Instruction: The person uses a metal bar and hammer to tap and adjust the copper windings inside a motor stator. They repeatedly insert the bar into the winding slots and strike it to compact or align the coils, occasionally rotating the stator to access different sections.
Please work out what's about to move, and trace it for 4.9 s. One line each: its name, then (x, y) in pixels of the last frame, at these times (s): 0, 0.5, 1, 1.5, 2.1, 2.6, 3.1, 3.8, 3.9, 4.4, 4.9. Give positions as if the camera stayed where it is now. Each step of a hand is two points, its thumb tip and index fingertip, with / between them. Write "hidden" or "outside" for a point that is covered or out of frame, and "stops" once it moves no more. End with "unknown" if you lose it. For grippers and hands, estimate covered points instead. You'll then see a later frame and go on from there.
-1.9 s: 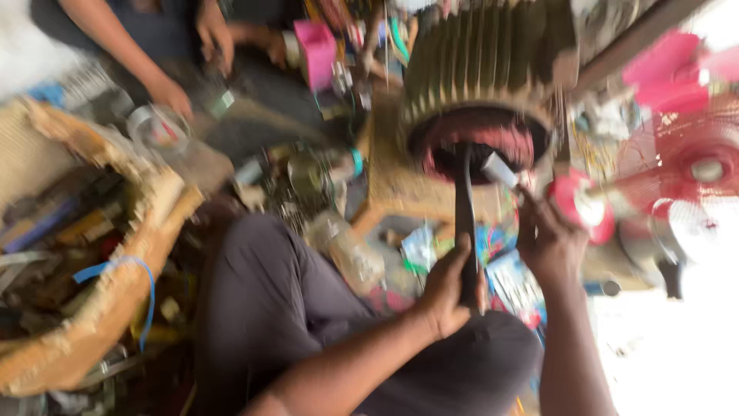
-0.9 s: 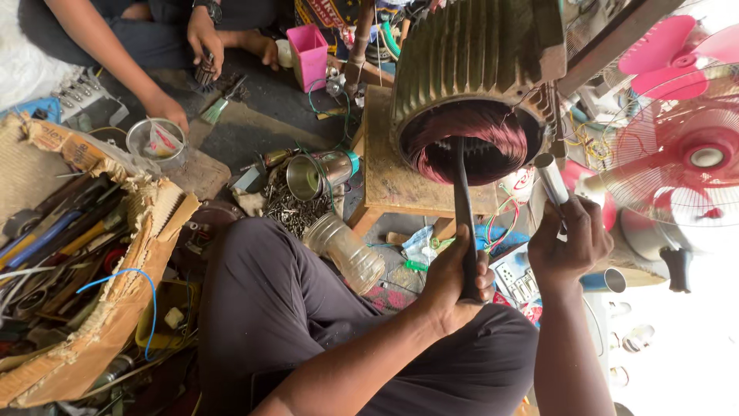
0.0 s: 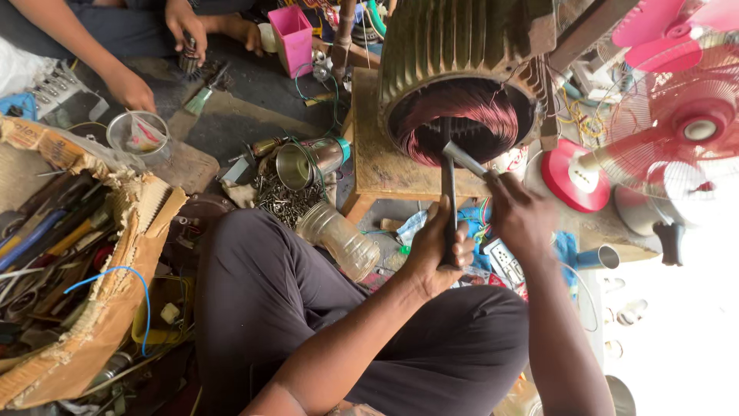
flat dark metal bar: (448, 196) (455, 211) (455, 222) (445, 211) (445, 206) (445, 213) (448, 215) (444, 219) (443, 215) (460, 231) (459, 229)
shiny steel rod used as a hammer: (478, 169) (509, 190) (486, 190) (507, 193) (539, 202) (522, 196) (528, 187) (489, 209) (494, 209) (473, 217) (464, 221)
left hand: (439, 207)/(450, 214) (452, 222)/(467, 251) (450, 228)/(464, 260) (442, 217)/(455, 249) (437, 208)/(448, 233) (438, 210)/(449, 233) (434, 222)/(450, 236) (444, 235)/(455, 248) (445, 234)/(455, 248) (458, 256)/(469, 264) (464, 261)/(472, 262)
right hand: (501, 189)/(499, 178) (520, 207)/(528, 189) (496, 206)/(496, 183) (509, 210)/(523, 194) (528, 211)/(552, 198) (519, 205)/(532, 186) (524, 197)/(536, 178) (487, 230)/(501, 211) (493, 232)/(509, 213) (474, 243)/(487, 219) (468, 257)/(480, 218)

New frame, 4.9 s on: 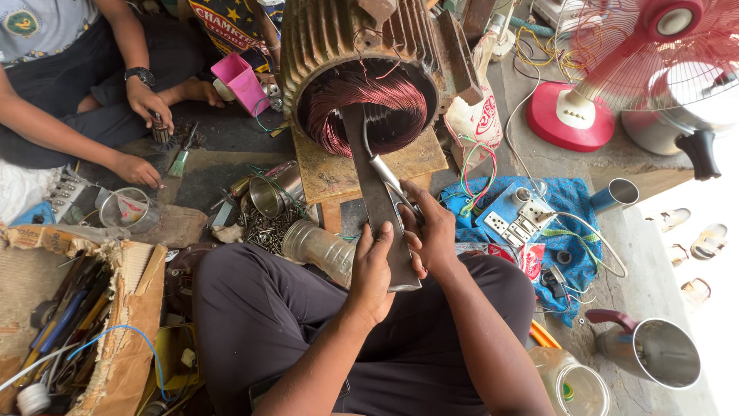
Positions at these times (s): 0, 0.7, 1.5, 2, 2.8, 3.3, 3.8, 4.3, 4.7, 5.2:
flat dark metal bar: (376, 196) (383, 195) (392, 199) (382, 186) (385, 184) (385, 199) (365, 202) (389, 195) (378, 199) (376, 214)
shiny steel rod used as a hammer: (396, 187) (418, 193) (390, 143) (422, 138) (398, 140) (397, 156) (400, 184) (402, 175) (482, 182) (391, 180)
left hand: (387, 223)/(401, 222) (384, 205)/(405, 213) (391, 215)/(400, 229) (380, 195)/(394, 224) (380, 191)/(391, 200) (384, 204)/(401, 237) (371, 221)/(381, 221) (396, 217)/(405, 214) (384, 221)/(391, 223) (386, 243)/(390, 240)
right hand: (414, 220)/(408, 180) (417, 210)/(425, 197) (408, 150)/(395, 134) (437, 158)/(436, 148) (426, 154)/(420, 152) (417, 162)/(404, 149) (404, 208)/(419, 183) (411, 203)/(416, 173) (436, 203)/(454, 186) (397, 200)/(404, 176)

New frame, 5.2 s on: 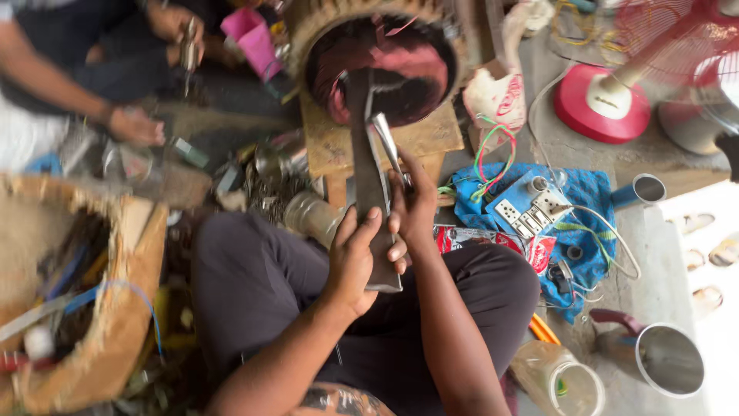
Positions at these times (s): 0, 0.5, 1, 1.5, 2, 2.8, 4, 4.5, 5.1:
flat dark metal bar: (369, 181) (383, 146) (381, 183) (440, 214) (487, 238) (482, 234) (474, 235) (475, 240) (470, 240)
shiny steel rod used as a hammer: (391, 153) (441, 124) (416, 150) (480, 181) (530, 200) (522, 201) (516, 197) (517, 201) (512, 204)
left hand: (377, 211)/(382, 209) (385, 159)/(389, 163) (386, 223)/(389, 223) (393, 222)/(358, 168) (442, 103)/(426, 112) (437, 145)/(427, 92) outside (291, 4)/outside (357, 123)/(324, 121)
right hand: (396, 173)/(406, 149) (419, 153)/(429, 132) (410, 170)/(415, 159) (444, 204)/(460, 193) (500, 200)/(506, 211) (494, 201)/(498, 210) (488, 203)/(489, 209) stops

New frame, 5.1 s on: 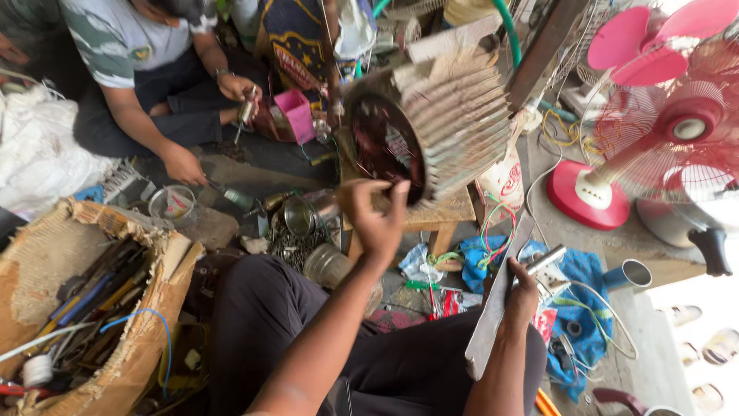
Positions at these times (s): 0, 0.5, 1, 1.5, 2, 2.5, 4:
flat dark metal bar: (499, 295) (498, 295) (494, 291) (489, 289) (437, 290) (431, 233) (432, 214)
shiny steel rod used as a hammer: (539, 263) (539, 260) (537, 257) (542, 262) (472, 265) (472, 250) (530, 178)
left hand: (411, 182)/(381, 179) (409, 118)/(380, 90) (383, 96)/(375, 93) (405, 232)/(412, 240) (432, 324)/(437, 331) (424, 239)/(435, 257) (426, 214)/(436, 230)
right hand: (514, 258)/(514, 266) (513, 257)/(515, 266) (512, 258)/(514, 269) (508, 257)/(516, 274) (443, 271)/(454, 275) (467, 259)/(471, 259) (519, 191)/(522, 185)

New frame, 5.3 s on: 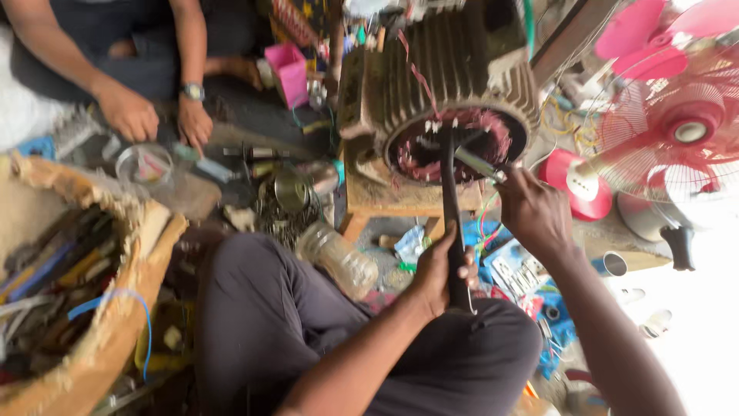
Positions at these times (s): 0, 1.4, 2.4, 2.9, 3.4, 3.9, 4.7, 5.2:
flat dark metal bar: (451, 220) (452, 214) (449, 228) (452, 231) (452, 230) (463, 230) (449, 224) (454, 224)
shiny steel rod used as a hammer: (485, 169) (530, 208) (487, 197) (460, 191) (499, 198) (485, 188) (564, 211) (559, 211)
left hand: (448, 224)/(458, 242) (452, 209)/(462, 230) (448, 229)/(457, 245) (452, 244)/(464, 269) (454, 238)/(464, 255) (466, 246)/(470, 258) (452, 222)/(458, 231) (457, 227)/(463, 236)
right hand: (502, 183)/(509, 175) (515, 225)/(522, 231) (487, 208)/(500, 187) (463, 216)/(469, 190) (493, 217)/(508, 199) (480, 215)/(495, 192) (541, 227)/(541, 225) (538, 225)/(537, 227)

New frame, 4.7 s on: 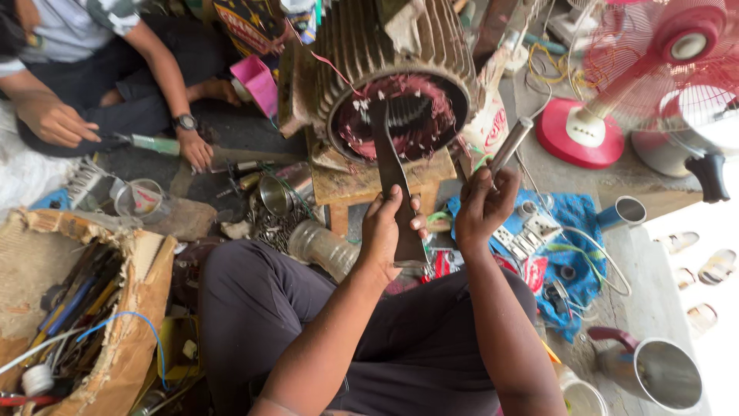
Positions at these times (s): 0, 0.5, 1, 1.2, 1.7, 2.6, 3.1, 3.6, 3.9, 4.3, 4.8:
flat dark metal bar: (394, 187) (396, 186) (400, 194) (400, 193) (394, 168) (406, 169) (399, 169) (399, 166) (398, 168) (395, 174) (400, 167)
shiny steel rod used as a hammer: (506, 150) (503, 152) (465, 147) (413, 164) (450, 151) (414, 150) (484, 150) (484, 151) (405, 158) (400, 161) (427, 150)
left hand: (395, 185)/(404, 193) (398, 188)/(407, 196) (402, 199)/(412, 207) (401, 204)/(412, 209) (394, 168)/(404, 176) (405, 172)/(417, 178) (398, 171)/(408, 182) (399, 163)/(406, 174) (397, 175)/(412, 186) (400, 182)/(419, 183) (401, 177)/(408, 189)
right hand: (486, 171)/(489, 170) (484, 170)/(487, 173) (457, 168)/(461, 161) (419, 180)/(423, 176) (440, 171)/(437, 177) (428, 169)/(420, 171) (471, 170)/(462, 169) (470, 172)/(463, 168) (420, 183)/(408, 187) (416, 185)/(405, 178) (427, 186)/(428, 176)

